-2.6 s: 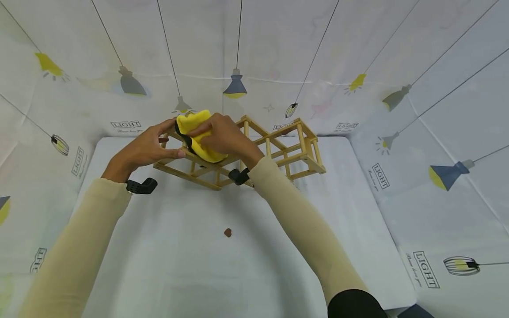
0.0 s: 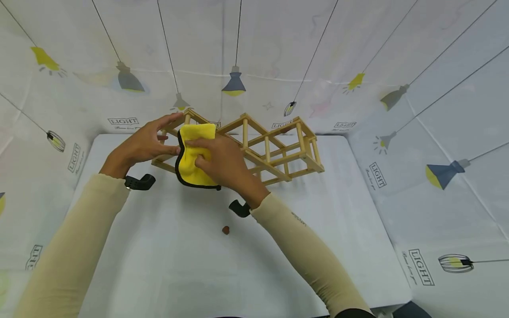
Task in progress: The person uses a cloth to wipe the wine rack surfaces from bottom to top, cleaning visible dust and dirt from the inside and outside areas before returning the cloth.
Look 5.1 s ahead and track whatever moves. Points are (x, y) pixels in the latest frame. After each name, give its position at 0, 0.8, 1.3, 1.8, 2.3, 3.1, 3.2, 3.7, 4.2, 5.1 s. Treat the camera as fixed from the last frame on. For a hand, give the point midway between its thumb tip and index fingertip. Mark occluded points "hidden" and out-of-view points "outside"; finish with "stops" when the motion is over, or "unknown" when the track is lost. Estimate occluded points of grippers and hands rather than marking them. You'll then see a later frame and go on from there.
yellow cloth with black trim: hidden (215, 170) (214, 180) (216, 173) (216, 142) (177, 113) (176, 117) (172, 124) (171, 123) (153, 117)

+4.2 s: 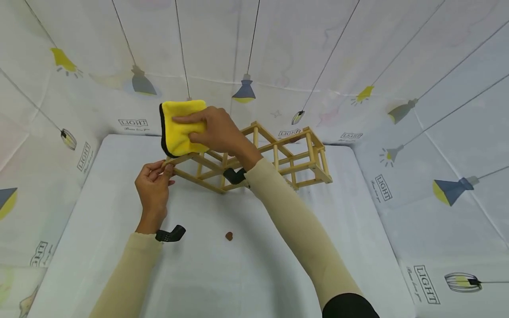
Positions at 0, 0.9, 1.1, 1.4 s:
yellow cloth with black trim: (183, 127) (164, 120) (167, 120) (174, 93)
right hand: (191, 121) (173, 116) (176, 115) (182, 93)

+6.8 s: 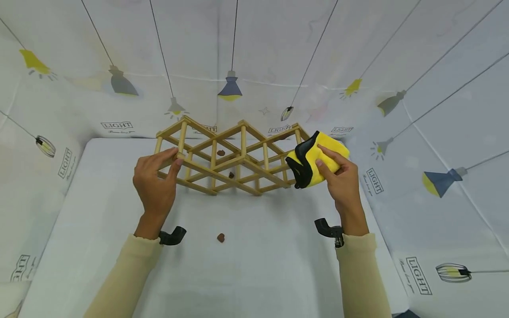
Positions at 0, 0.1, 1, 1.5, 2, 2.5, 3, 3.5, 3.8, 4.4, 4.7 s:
yellow cloth with black trim: hidden (316, 158) (334, 133) (315, 142) (315, 142) (315, 142) (312, 147) (296, 155) (289, 160) (287, 158) (292, 157)

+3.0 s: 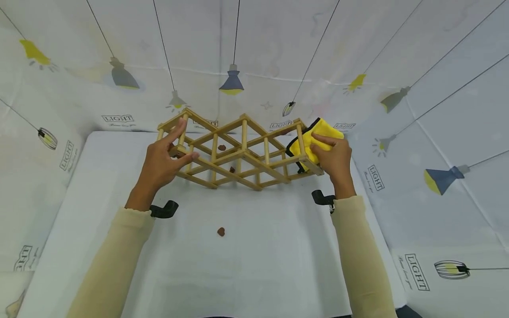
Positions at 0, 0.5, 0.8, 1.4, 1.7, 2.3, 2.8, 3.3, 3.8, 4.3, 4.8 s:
yellow cloth with black trim: (313, 143) (297, 151) (290, 156) (288, 154) (293, 153) (330, 98) (277, 144) (276, 130) (281, 117) (286, 100) (280, 115)
right hand: (318, 139) (302, 146) (297, 153) (293, 149) (301, 143) (334, 106) (286, 141) (286, 132) (288, 122) (292, 112) (287, 125)

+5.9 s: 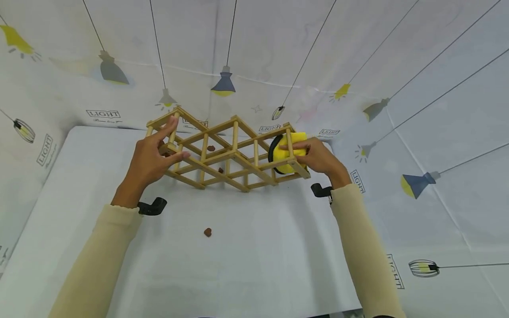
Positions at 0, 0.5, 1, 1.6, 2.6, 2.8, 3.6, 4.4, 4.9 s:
yellow cloth with black trim: (288, 152) (270, 160) (268, 159) (268, 160) (269, 125) (254, 144) (253, 139) (252, 141) (249, 146)
right hand: (290, 154) (272, 154) (272, 151) (274, 153) (275, 130) (262, 146) (255, 139) stops

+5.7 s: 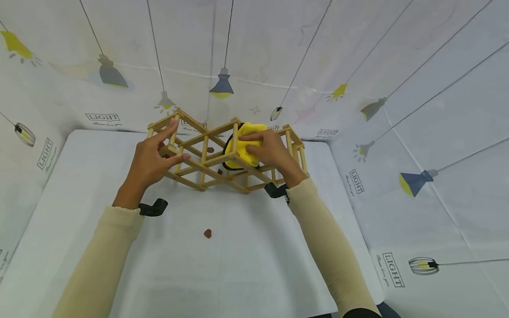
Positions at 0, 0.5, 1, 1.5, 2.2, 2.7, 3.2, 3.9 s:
yellow cloth with black trim: (243, 146) (246, 117) (249, 131) (252, 143) (219, 148) (221, 146) (221, 148) (220, 153)
right hand: (252, 142) (254, 123) unknown

